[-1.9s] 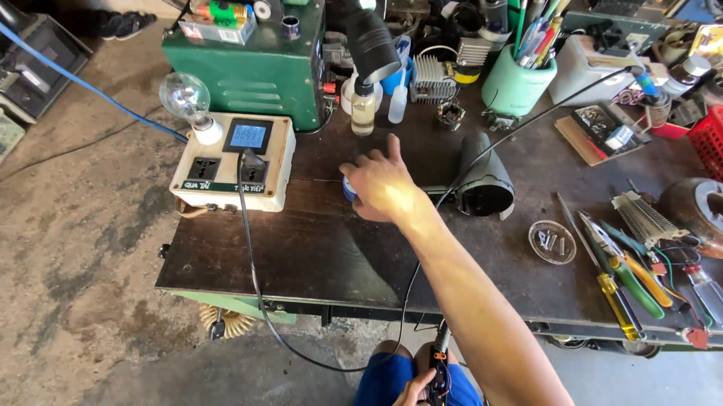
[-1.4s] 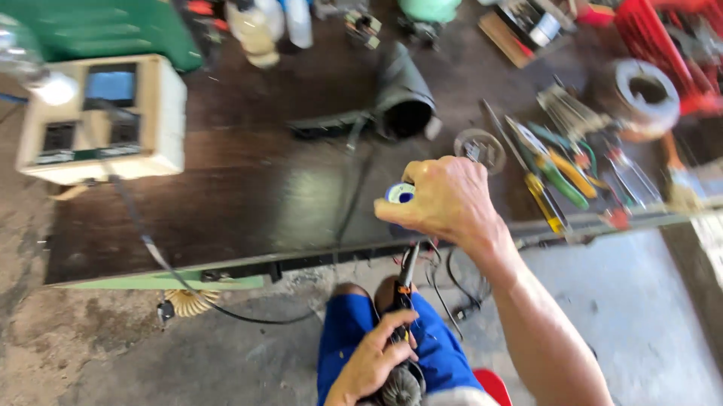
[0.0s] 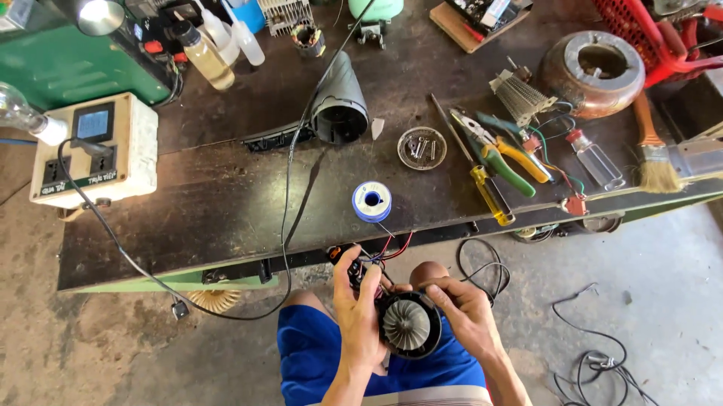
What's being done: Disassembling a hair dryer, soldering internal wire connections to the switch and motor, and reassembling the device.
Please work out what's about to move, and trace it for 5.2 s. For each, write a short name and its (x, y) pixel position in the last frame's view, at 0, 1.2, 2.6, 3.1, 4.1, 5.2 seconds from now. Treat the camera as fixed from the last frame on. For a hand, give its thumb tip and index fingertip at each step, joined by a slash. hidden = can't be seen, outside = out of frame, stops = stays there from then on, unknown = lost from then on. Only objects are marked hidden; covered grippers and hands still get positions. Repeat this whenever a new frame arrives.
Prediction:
blue solder wire spool: (372, 202) (372, 202) (372, 202) (372, 202) (380, 214) (383, 207)
black hair dryer body with motor and fan: (392, 308) (383, 321) (403, 332) (409, 317) (399, 309) (403, 304)
left hand: (377, 268)/(361, 249) (377, 290)/(361, 266) (396, 296)/(393, 282) (393, 279)/(395, 274) (385, 269)/(386, 265) (391, 266)/(394, 267)
right hand: (429, 289)/(421, 288) (374, 253)/(372, 194) (398, 276)/(402, 285) (399, 270)/(396, 271) (364, 234)/(367, 193) outside

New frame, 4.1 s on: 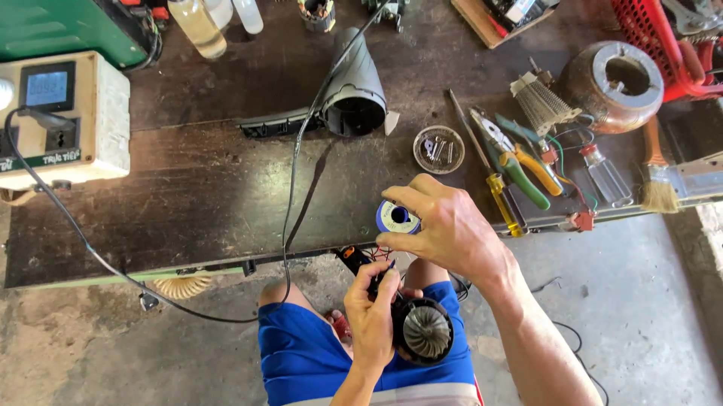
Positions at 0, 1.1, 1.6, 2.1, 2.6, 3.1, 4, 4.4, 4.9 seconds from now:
black hair dryer body with motor and fan: (409, 315) (410, 308) (418, 322) (400, 388) outside (434, 348) (442, 303) stops
soldering iron with blue-green handle: hidden (650, 4) (529, 265) (617, 153) (579, 264) (564, 316) (520, 259) (528, 256) (504, 252)
left hand: (395, 272)/(395, 268) (398, 268)/(400, 268) (411, 281)/(411, 280) (416, 378)/(417, 381) (362, 397)/(361, 393) (422, 306)/(420, 304) (412, 272)/(412, 271) stops
right hand: (381, 239)/(386, 194) (694, 0)/outside (596, 277)/(556, 266) (698, 237)/(667, 181) (617, 310)/(602, 287) (613, 351)/(588, 338) (539, 261)/(530, 246) (542, 266)/(542, 253) (505, 256)/(505, 248)

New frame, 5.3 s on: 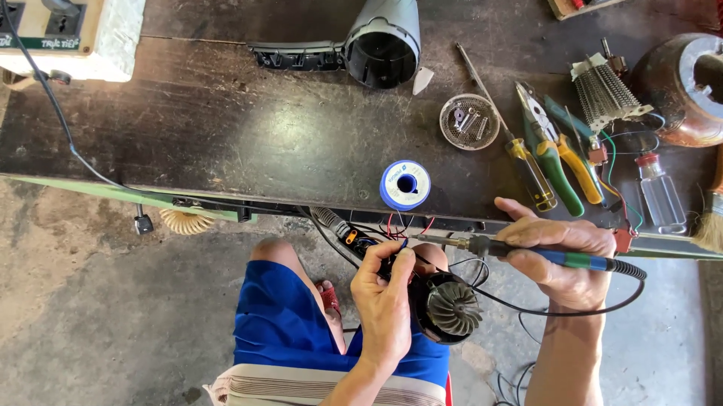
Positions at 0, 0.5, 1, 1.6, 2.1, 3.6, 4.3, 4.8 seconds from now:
soldering iron with blue-green handle: (508, 250) (510, 249) (508, 247) (511, 249) (513, 251) (512, 248) (510, 248) (531, 245)
right hand: (512, 256)/(518, 243) (515, 258)/(517, 242) (515, 255)/(518, 242) (513, 258)/(520, 244) (515, 261)/(522, 247) (512, 259)/(519, 245) (511, 260)/(515, 241) (542, 258)/(536, 240)

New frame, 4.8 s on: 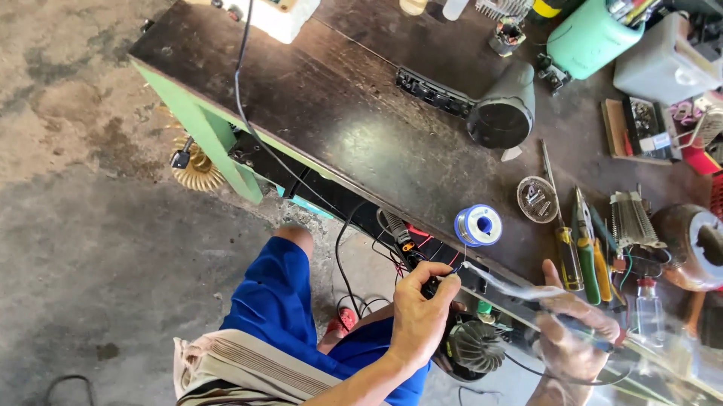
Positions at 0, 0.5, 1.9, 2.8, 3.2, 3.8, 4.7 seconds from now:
right hand: (552, 326)/(554, 309) (546, 325)/(568, 325) (543, 321)/(557, 309) (545, 313)/(595, 288) (549, 309)/(566, 291) (540, 318)/(550, 306) (538, 318)/(548, 306)

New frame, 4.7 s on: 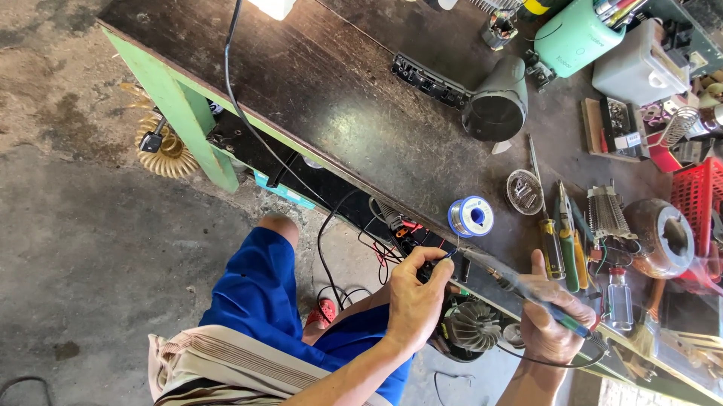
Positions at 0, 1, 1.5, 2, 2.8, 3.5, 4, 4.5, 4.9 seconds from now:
black hair dryer body with motor and fan: (452, 311) (452, 313) (452, 313) (452, 315) (452, 314) (409, 352) (397, 371) (390, 378) (377, 370)
soldering iron with blue-green handle: (529, 294) (529, 297) (531, 297) (528, 296) (528, 297) (541, 300) (545, 308) stops
left hand: (451, 264)/(452, 262) (449, 265)/(451, 262) (453, 264)/(453, 261) (452, 264)/(452, 260) (452, 263)/(452, 260) (422, 316)/(423, 314) (413, 376)/(419, 369) (394, 388)/(408, 378) (379, 376)/(385, 359)
right hand: (527, 307)/(537, 295) (526, 307)/(538, 296) (530, 307)/(540, 296) (526, 306)/(536, 296) (529, 308)/(540, 299) (556, 320)/(558, 310) stops

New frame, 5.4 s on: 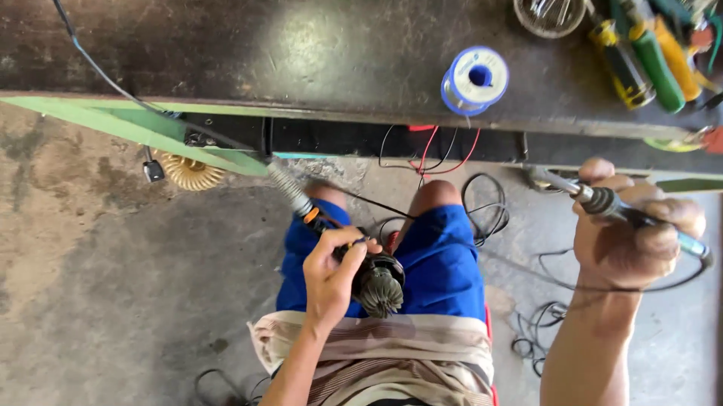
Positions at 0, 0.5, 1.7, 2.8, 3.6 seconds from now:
black hair dryer body with motor and fan: (367, 271) (392, 279) (416, 279) (410, 257) (432, 291)
soldering iron with blue-green handle: (625, 214) (511, 291) (494, 287) (474, 242) (557, 312)
left hand: (362, 247)/(363, 241) (374, 254)/(384, 241) (410, 252)/(408, 253) (364, 278)/(367, 267) (400, 307)/(398, 308)
right hand: (659, 233)/(646, 215) (524, 311)/(505, 301) (495, 311)/(493, 296) (425, 285)/(472, 252) (513, 351)/(554, 324)

